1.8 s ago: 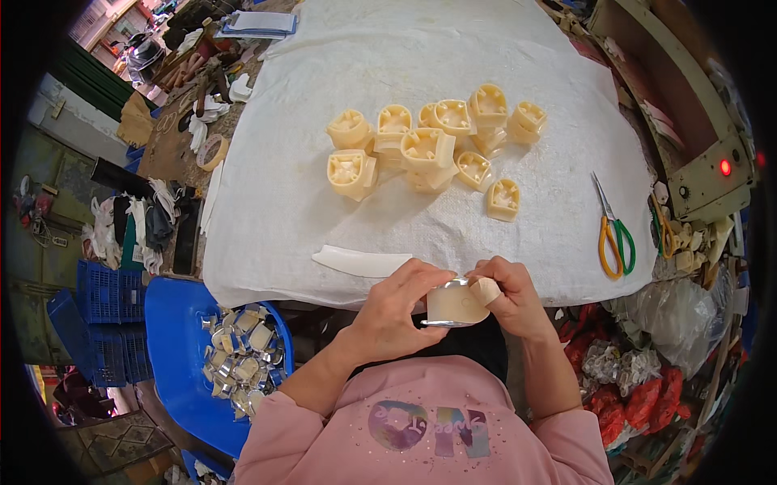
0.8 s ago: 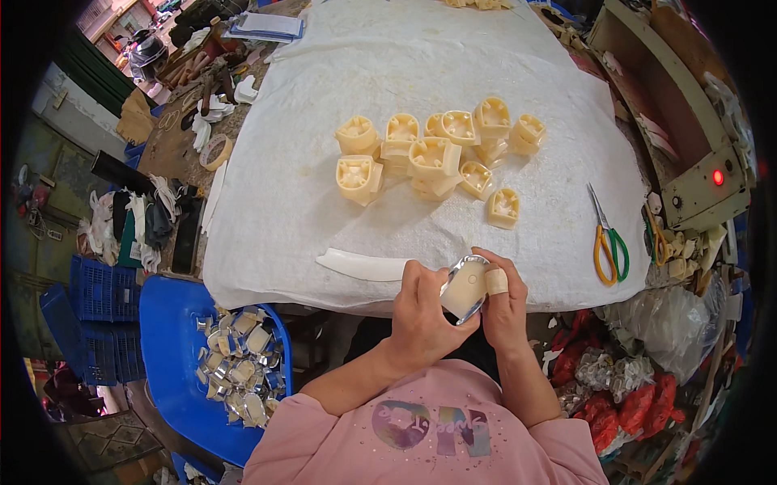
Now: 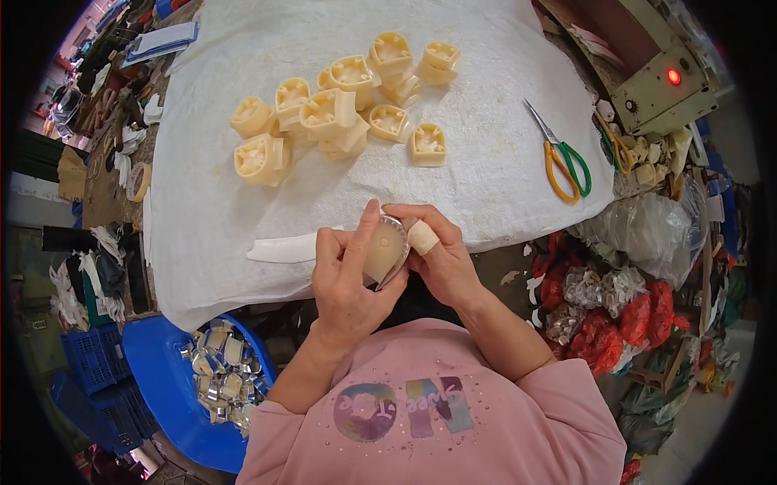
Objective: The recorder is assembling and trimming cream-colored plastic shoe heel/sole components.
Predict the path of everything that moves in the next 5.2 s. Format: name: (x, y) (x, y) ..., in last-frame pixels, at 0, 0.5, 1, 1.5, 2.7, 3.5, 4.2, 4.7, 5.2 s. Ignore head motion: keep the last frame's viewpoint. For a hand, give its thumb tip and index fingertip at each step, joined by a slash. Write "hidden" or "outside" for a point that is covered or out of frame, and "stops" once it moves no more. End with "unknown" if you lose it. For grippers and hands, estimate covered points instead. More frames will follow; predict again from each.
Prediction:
silver-wrapped cream plastic heel: (382, 252) (391, 245) (398, 246) (395, 250) (406, 237) (361, 222) (365, 232) (409, 237) (427, 226)
left hand: (391, 262)/(376, 203) (395, 259)/(376, 209) (400, 262)/(390, 215) (399, 268)/(387, 222) (405, 259)/(394, 211) (326, 222)/(363, 191) (325, 233)/(369, 203) (421, 262)/(404, 207) (418, 253)/(421, 208)
right hand: (408, 227)/(381, 212) (416, 228)/(398, 211) (418, 214)/(406, 210) (410, 218)/(403, 216) (423, 209)/(415, 210) (439, 232)/(434, 211) (411, 254)/(410, 236) (583, 182)/(584, 162) (564, 176)/(560, 151)

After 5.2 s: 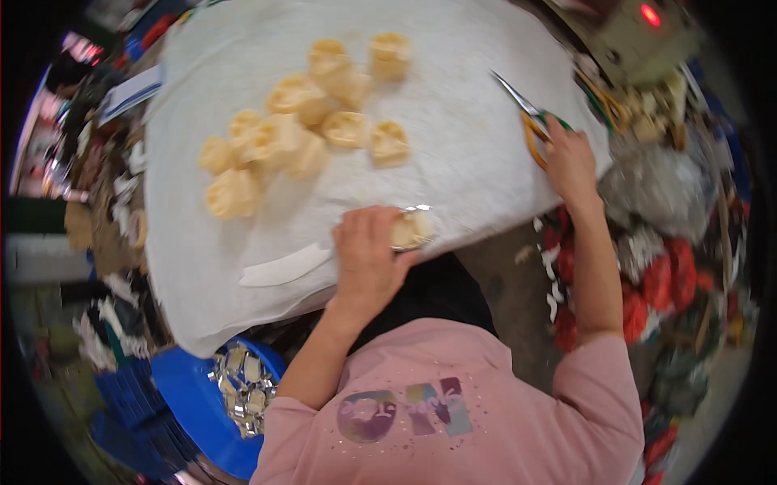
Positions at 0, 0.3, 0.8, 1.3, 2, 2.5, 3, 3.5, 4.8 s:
green and yellow handled scissors: (538, 119) (553, 143) (478, 273) (470, 271) (509, 233) (543, 168) (496, 170) (513, 197) (530, 195)
right hand: (557, 151)/(549, 124) (550, 178)/(562, 133) (470, 304)/(465, 278) (464, 296)/(451, 288) (512, 282)/(511, 226) (499, 184)/(501, 135) (458, 188)/(455, 148) (479, 218)/(472, 173) (519, 200)/(502, 158)

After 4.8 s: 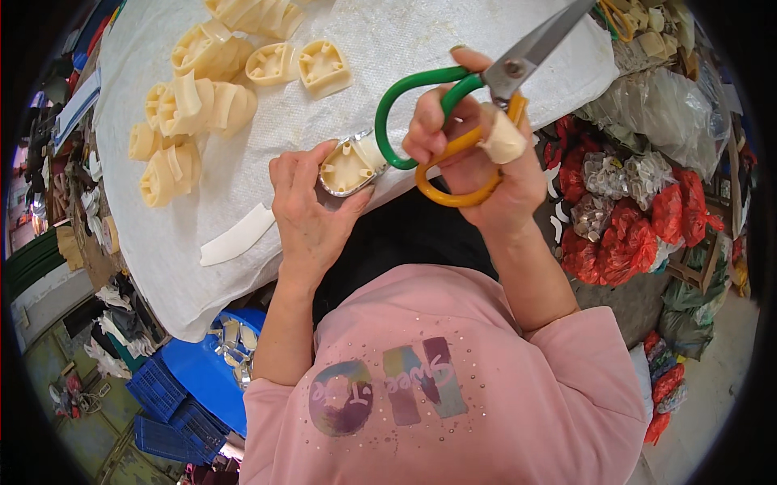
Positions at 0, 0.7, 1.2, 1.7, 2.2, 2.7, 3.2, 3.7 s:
silver-wrapped cream plastic heel: (351, 167) (346, 172) (351, 170) (346, 169) (363, 174) (210, 330) (280, 390) hidden
green and yellow handled scissors: (486, 97) (439, 100) (437, 54) (374, 63) (515, 0) (490, 6) stops
left hand: (359, 193)/(334, 149) (359, 193)/(334, 148) (360, 194)/(334, 149) (353, 189)/(327, 149) (381, 196)/(340, 156) (222, 321)/(199, 331) (284, 383)/(273, 398) (223, 313)/(200, 308)
right hand: (488, 110)/(455, 55) (433, 124)/(401, 74) (448, 68)/(410, 14) (389, 78)/(362, 35) (509, 30)/outside (497, 25)/outside (420, 51)/(406, 21) (299, 220)/(273, 207)

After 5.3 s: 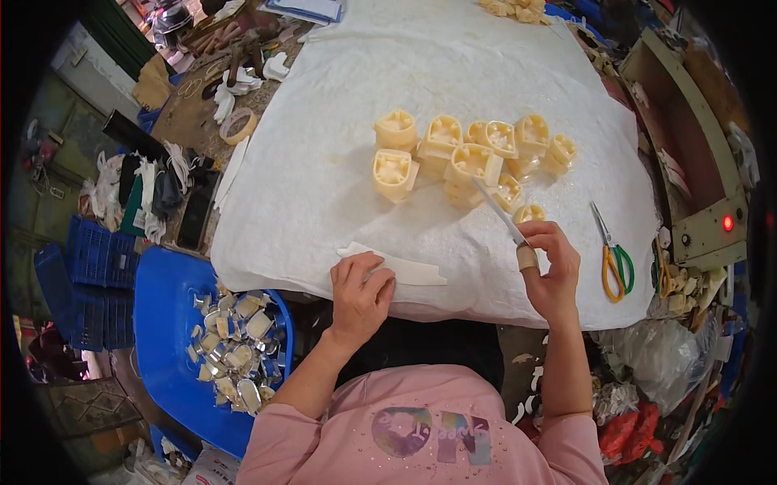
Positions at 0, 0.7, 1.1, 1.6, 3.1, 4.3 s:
curved white-backed silver strip: (504, 216) (435, 243) (446, 253) (451, 261) (440, 279) (454, 290)
cream plastic heel block: (529, 217) (529, 217) (532, 218) (538, 249) (484, 295) (473, 289)
left hand: (388, 284)/(388, 275) (414, 244)/(437, 230) (418, 250)/(444, 234) (420, 252)/(450, 237) (440, 280)/(468, 263) (450, 290)/(451, 272)
right hand: (524, 249)/(530, 244) (526, 264)/(526, 239) (540, 243)/(536, 215) (542, 266)/(542, 234) (491, 300)/(497, 284) (475, 310)/(471, 305)

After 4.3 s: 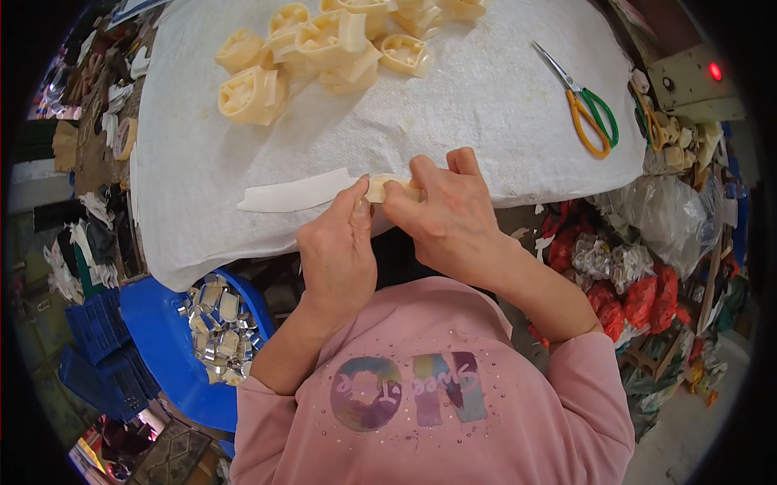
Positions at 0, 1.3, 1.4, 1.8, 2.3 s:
curved white-backed silver strip: (368, 200) (384, 207) (388, 210) (390, 223) hidden
cream plastic heel block: (391, 190) (410, 205) (411, 209) (413, 228) (408, 233)
left hand: (363, 201)/(363, 178) (373, 232)/(358, 183) (386, 232)/(379, 213) (397, 229)/(386, 217) (408, 226)/(391, 227)
right hand: (412, 213)/(400, 209) (428, 223)/(411, 201) (427, 226)/(410, 205) (427, 241)/(408, 220) (419, 248)/(403, 231)

